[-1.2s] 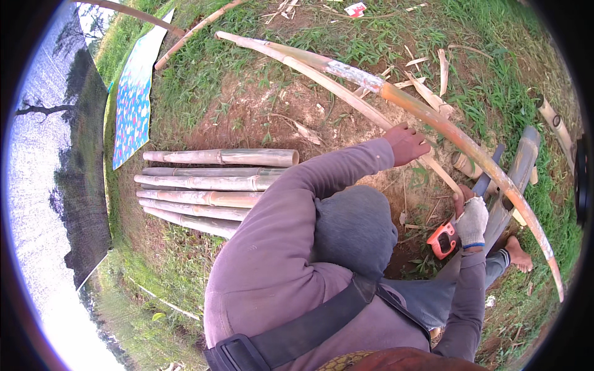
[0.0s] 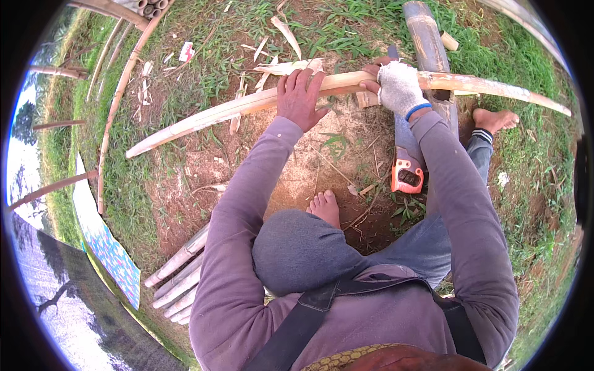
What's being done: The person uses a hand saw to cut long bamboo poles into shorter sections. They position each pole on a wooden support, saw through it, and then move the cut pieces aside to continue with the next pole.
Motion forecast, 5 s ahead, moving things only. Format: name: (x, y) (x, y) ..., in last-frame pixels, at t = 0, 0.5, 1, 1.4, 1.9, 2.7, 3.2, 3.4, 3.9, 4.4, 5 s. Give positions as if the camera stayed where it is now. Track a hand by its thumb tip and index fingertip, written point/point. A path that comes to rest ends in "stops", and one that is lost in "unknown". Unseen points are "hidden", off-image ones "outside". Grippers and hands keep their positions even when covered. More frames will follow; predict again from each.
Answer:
hand saw with orange handle: (406, 144) (399, 125) (404, 157) (460, 161) (432, 140) (425, 103) (422, 98) (422, 97) (427, 98) (430, 101) (431, 90)
thin pale bamboo strip: (249, 103) (304, 96) (314, 105) (306, 104) (307, 104) (307, 103) (300, 145) (307, 146) stops
left hand: (324, 110)/(320, 74) (333, 100)/(332, 77) (323, 97)/(322, 74) (327, 96)/(326, 74) (328, 97)/(327, 75) (332, 96)/(332, 74) (325, 130)/(322, 108) (306, 102)/(291, 75) (299, 109)/(286, 94) stops
right hand: (361, 85)/(365, 71) (384, 181)/(390, 169) (403, 222)/(409, 215) (466, 233)/(476, 212) (434, 192)/(449, 173) (428, 154)/(441, 138) (426, 143)/(439, 128) (426, 142)/(436, 127) (435, 140)/(445, 125) (440, 148)/(446, 134) (441, 140)/(443, 128)

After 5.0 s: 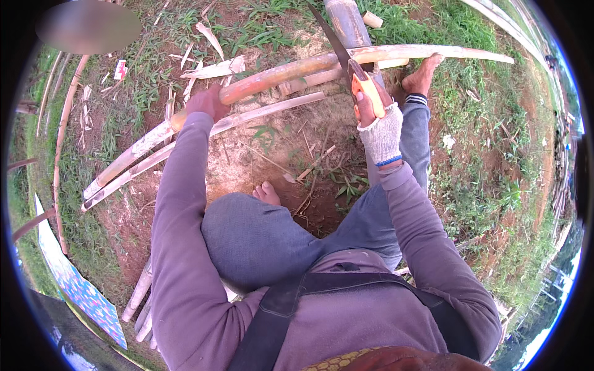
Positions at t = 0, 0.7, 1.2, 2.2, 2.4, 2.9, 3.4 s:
hand saw with orange handle: (348, 63) (355, 95) (343, 65) (346, 64) (366, 125) (360, 111) (346, 80)
right hand: (363, 106)/(365, 95) (374, 136)/(378, 122) (361, 98)/(365, 88) (360, 95)/(365, 83) (385, 166)/(388, 150) (379, 153)/(382, 137) (359, 118)/(367, 104)

